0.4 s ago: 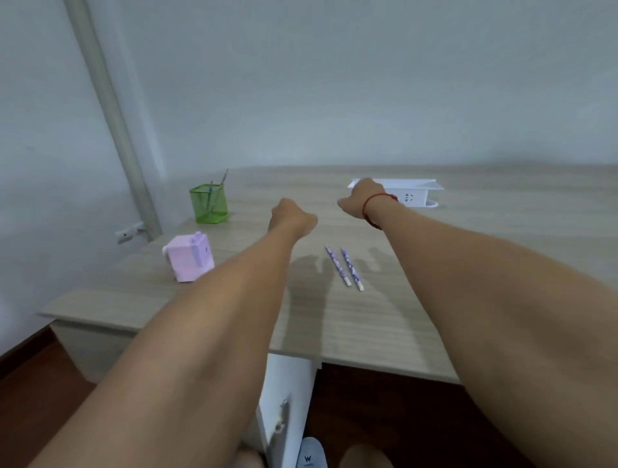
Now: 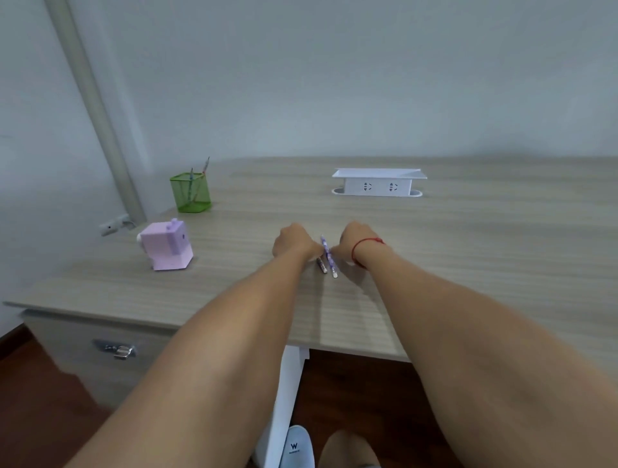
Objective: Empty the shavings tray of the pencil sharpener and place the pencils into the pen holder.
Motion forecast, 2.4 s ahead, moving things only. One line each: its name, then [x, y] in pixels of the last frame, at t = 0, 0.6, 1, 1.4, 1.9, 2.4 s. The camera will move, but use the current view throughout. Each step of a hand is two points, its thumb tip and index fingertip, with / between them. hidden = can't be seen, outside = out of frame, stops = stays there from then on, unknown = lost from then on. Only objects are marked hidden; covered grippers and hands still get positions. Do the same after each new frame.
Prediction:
purple patterned pencil: [319, 260] [274, 262] [253, 264] [243, 254] [147, 158] [160, 147]
purple patterned pencil: [329, 257] [329, 257] [286, 247] [292, 217] [218, 165] [191, 137]
left hand: [320, 244]/[305, 244] [276, 250]/[274, 252] [259, 254]/[257, 262] [243, 237]/[242, 244] [146, 152]/[146, 161] [162, 147]/[162, 151]
right hand: [338, 252]/[345, 253] [280, 250]/[312, 249] [288, 242]/[300, 237] [300, 219]/[302, 219] [214, 162]/[219, 165] [190, 138]/[191, 137]

